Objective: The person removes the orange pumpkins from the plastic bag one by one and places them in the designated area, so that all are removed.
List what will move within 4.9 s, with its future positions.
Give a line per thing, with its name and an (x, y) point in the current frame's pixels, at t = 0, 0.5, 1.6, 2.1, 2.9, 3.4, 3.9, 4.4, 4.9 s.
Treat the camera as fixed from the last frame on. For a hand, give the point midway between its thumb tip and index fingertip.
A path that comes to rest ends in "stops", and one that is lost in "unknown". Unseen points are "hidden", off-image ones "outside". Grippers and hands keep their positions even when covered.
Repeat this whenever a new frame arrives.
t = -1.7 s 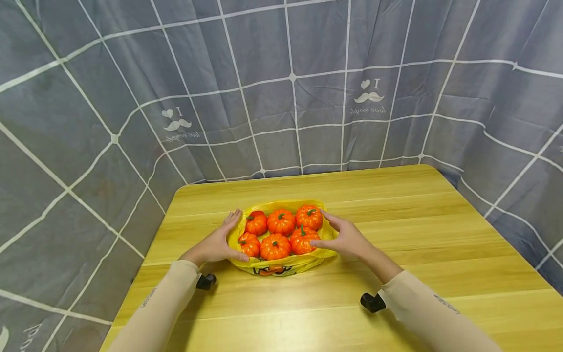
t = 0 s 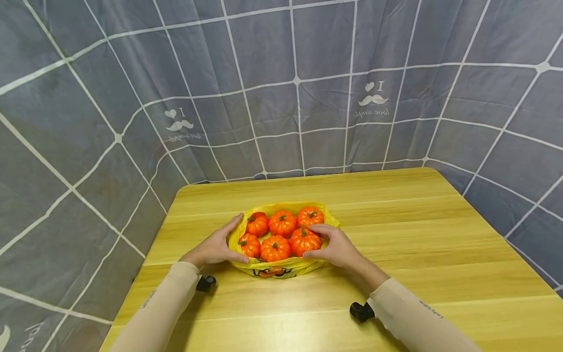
small orange pumpkin: (305, 242) (309, 227) (370, 207) (399, 205) (412, 211) stops
right hand: (301, 242) (305, 227) (368, 206) (398, 205) (412, 208) (416, 209) (417, 195) (401, 181) (355, 197)

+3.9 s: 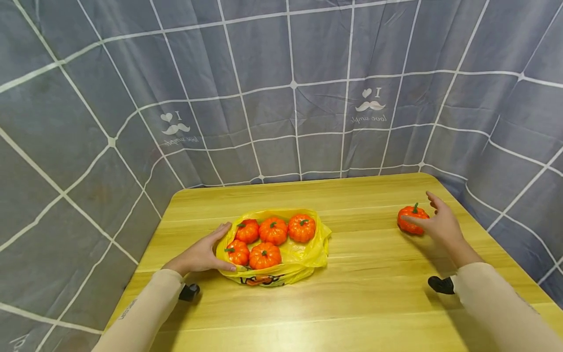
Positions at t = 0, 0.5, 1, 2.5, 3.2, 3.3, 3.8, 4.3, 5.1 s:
small orange pumpkin: (302, 228) (302, 228) (302, 228) (302, 230) (307, 214) (309, 213) (333, 210) (358, 218) (382, 225)
right hand: (414, 203) (399, 189) (352, 204) (298, 229) (303, 213) (305, 212) (330, 209) (355, 215) (379, 222)

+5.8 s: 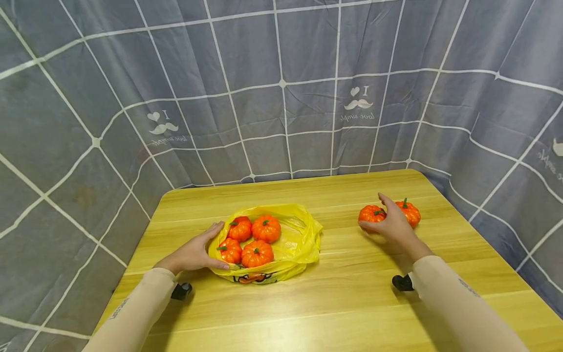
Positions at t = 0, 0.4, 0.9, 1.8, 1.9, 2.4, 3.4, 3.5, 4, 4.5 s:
small orange pumpkin: (257, 254) (257, 254) (257, 254) (257, 254) (257, 254) (257, 254) (257, 254) (257, 254) (256, 254) (267, 236)
right hand: (368, 208) (360, 204) (338, 206) (288, 226) (284, 228) (270, 235) (254, 255) (254, 255) (253, 255) (265, 238)

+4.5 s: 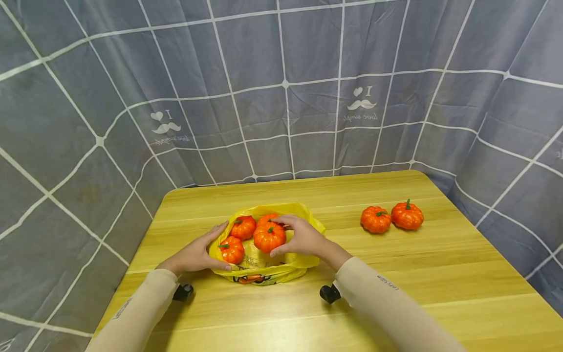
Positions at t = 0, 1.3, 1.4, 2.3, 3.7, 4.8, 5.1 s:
small orange pumpkin: (269, 237) (343, 218) (345, 220) (348, 221) stops
small orange pumpkin: (268, 219) (268, 219) (268, 219) (268, 219) (268, 219) (265, 229) (264, 233)
left hand: (226, 243) (214, 248) (214, 248) (213, 247) (221, 246) unknown
right hand: (267, 238) (341, 219) (343, 220) (347, 221) (297, 216) (268, 232) (268, 235)

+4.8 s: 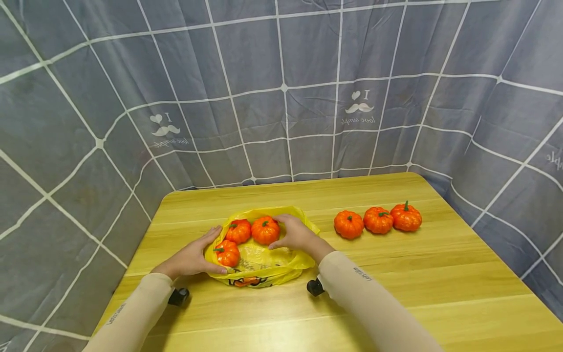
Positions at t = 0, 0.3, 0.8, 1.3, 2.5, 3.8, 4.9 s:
small orange pumpkin: (265, 231) (264, 235) (264, 235) (265, 233) (332, 217) (411, 247) (423, 249)
right hand: (267, 233) (267, 237) (266, 236) (266, 232) (334, 218) (418, 248) (420, 219)

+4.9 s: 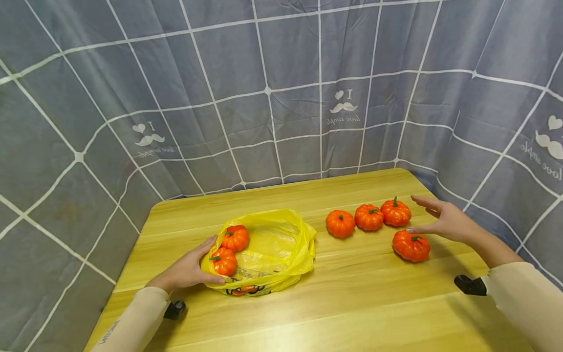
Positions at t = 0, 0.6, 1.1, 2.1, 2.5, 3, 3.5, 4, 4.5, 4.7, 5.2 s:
small orange pumpkin: (223, 262) (223, 262) (223, 262) (223, 262) (223, 262) (227, 262) (228, 264) (232, 260) (250, 247) (263, 240) (295, 233)
right hand: (408, 214) (357, 205) (308, 215) (248, 243) (231, 257) (228, 263) (223, 265) (231, 259) (251, 246) (263, 240) (297, 232)

